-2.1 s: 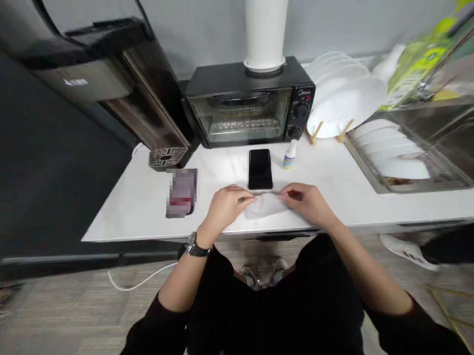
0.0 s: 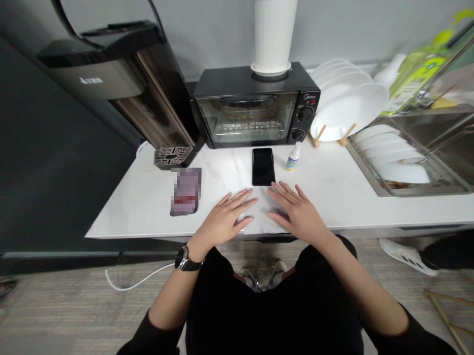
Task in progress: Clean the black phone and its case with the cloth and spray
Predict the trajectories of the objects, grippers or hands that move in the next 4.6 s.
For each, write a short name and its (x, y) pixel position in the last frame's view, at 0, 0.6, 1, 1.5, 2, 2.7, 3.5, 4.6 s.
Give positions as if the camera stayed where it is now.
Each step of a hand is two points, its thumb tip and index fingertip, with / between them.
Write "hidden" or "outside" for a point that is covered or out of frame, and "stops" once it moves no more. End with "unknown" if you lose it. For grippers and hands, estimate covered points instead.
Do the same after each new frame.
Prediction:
small white and blue spray bottle: (293, 157) (293, 157) (290, 155) (282, 224) (321, 232) (300, 222) (284, 205) (284, 221)
left hand: (252, 220)/(259, 201) (253, 223)/(259, 200) (254, 219)/(256, 193) (274, 220)/(264, 222) (235, 207)/(233, 216) (235, 200)/(235, 210) (236, 201)/(236, 210) (253, 217)/(245, 219)
right hand: (269, 215)/(265, 192) (271, 214)/(264, 194) (287, 165)/(300, 146) (271, 235)/(267, 224) (321, 221)/(303, 217) (298, 208)/(288, 192) (278, 208)/(269, 200) (281, 224)/(265, 209)

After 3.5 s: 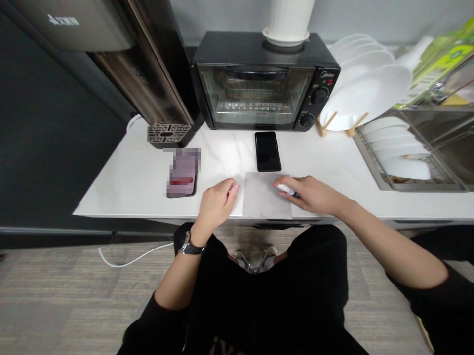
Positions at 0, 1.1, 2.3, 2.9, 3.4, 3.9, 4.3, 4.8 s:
small white and blue spray bottle: (290, 192) (288, 207) (336, 141) stops
black smartphone: (267, 151) (267, 151) (271, 147) (275, 156) (284, 202) (290, 198) (282, 194) (284, 190)
translucent black-edged phone case: (267, 151) (267, 151) (272, 147) (276, 157) (285, 202) (291, 198) (283, 194) (285, 190)
left hand: (237, 186)/(236, 195) (255, 203)/(246, 205) (280, 156)/(260, 146) (265, 177)/(264, 149) (270, 217)/(272, 189) (276, 216)/(273, 181) (273, 214)/(269, 177) (276, 211)/(270, 175)
right hand: (281, 195)/(272, 187) (283, 212)/(267, 196) (338, 156)/(364, 141) (311, 167)/(306, 157) (305, 177)/(286, 186) (320, 176)/(298, 184) (312, 182)/(296, 187) (314, 175)/(298, 181)

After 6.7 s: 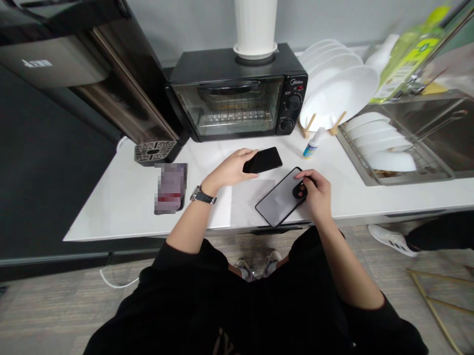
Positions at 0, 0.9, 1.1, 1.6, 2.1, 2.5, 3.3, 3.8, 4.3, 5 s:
light gray cleaning cloth: (248, 201) (248, 201) (248, 201) (248, 201) (277, 191) (270, 181) (271, 181) (248, 192) (268, 179) (271, 177)
translucent black-edged phone case: (281, 197) (280, 202) (280, 200) (231, 202) (238, 198) (249, 193) (254, 194) (264, 190) (256, 194) (256, 194)
left hand: (257, 176)/(262, 151) (257, 168)/(264, 151) (257, 179)/(263, 160) (227, 217)/(215, 194) (235, 212)/(224, 184) (249, 211)/(240, 175) (253, 213)/(242, 175) (241, 208)/(240, 177) (249, 210)/(241, 175) (250, 211)/(240, 173)
right hand: (303, 179)/(297, 178) (299, 181)/(292, 182) (302, 179)/(296, 180) (270, 194)/(268, 178) (294, 186)/(294, 186) (273, 188)/(268, 186) (267, 204)/(261, 190) (233, 215)/(232, 203) (248, 201)/(258, 184) (245, 205)/(261, 183)

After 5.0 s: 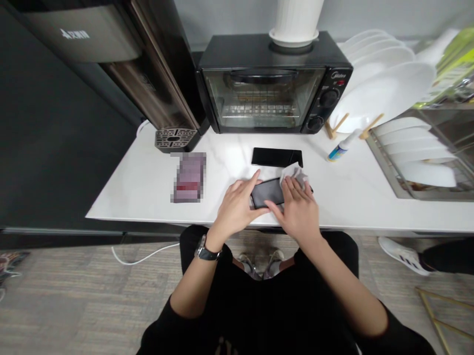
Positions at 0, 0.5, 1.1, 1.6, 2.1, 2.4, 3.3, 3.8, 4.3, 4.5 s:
light gray cleaning cloth: (294, 177) (304, 181) (295, 184) (266, 185) (291, 178) (265, 190) (293, 184) (264, 189) (285, 183) (265, 189)
right hand: (264, 202)/(281, 181) (292, 201)/(291, 187) (286, 205)/(282, 194) (242, 218)/(252, 191) (269, 198)/(277, 182) (252, 216)/(253, 201) (286, 205)/(283, 193) (243, 218)/(250, 200) (255, 202)/(265, 186) (238, 219)/(246, 199)

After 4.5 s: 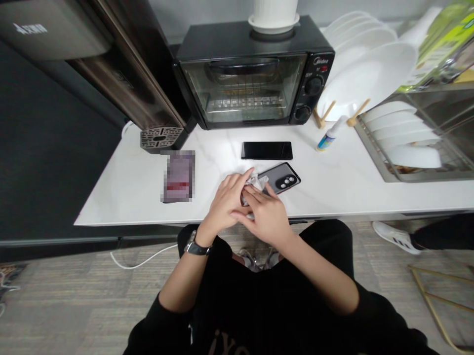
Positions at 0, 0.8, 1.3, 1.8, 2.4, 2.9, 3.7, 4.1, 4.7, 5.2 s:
light gray cleaning cloth: (256, 182) (257, 187) (271, 175) (283, 176) (278, 180) (258, 185) (258, 187) (282, 170) (285, 170) (260, 188)
left hand: (253, 199)/(254, 169) (252, 197)/(255, 168) (255, 198)/(256, 166) (263, 204)/(258, 166) (263, 204)/(258, 167) (253, 197)/(257, 168) (251, 199)/(256, 168) (265, 203)/(257, 165) (265, 202)/(257, 165) (253, 198)/(255, 167)
right hand: (229, 214)/(237, 194) (241, 211)/(240, 198) (245, 193)/(262, 175) (280, 194)/(280, 180) (278, 197)/(274, 186) (243, 210)/(242, 197) (253, 212)/(244, 198) (278, 185)/(280, 171) (278, 189)/(279, 174) (240, 214)/(243, 197)

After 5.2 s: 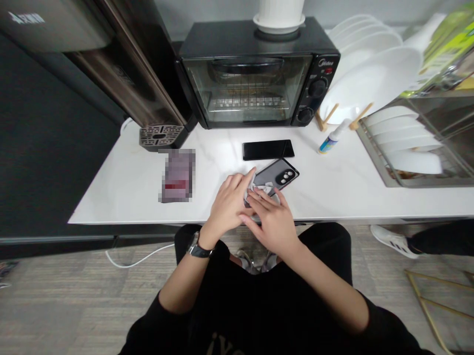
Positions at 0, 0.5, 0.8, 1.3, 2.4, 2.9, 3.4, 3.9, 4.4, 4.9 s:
light gray cleaning cloth: (261, 190) (285, 176) (271, 175) (256, 187) (255, 186) (256, 187) (257, 190) (256, 187) (265, 173) (273, 173)
left hand: (253, 200)/(256, 169) (264, 204)/(257, 168) (264, 204)/(258, 168) (260, 201)/(256, 168) (252, 199)/(254, 170) (254, 200)/(255, 170) (256, 201)/(255, 170) (257, 200)/(253, 170) (263, 202)/(254, 167) (263, 202)/(255, 167)
right hand: (239, 216)/(242, 199) (276, 191)/(283, 175) (261, 184)/(270, 170) (250, 200)/(250, 186) (229, 216)/(237, 192) (233, 216)/(241, 192) (239, 216)/(243, 190) (240, 222)/(242, 193) (251, 201)/(258, 176) (258, 194)/(263, 175)

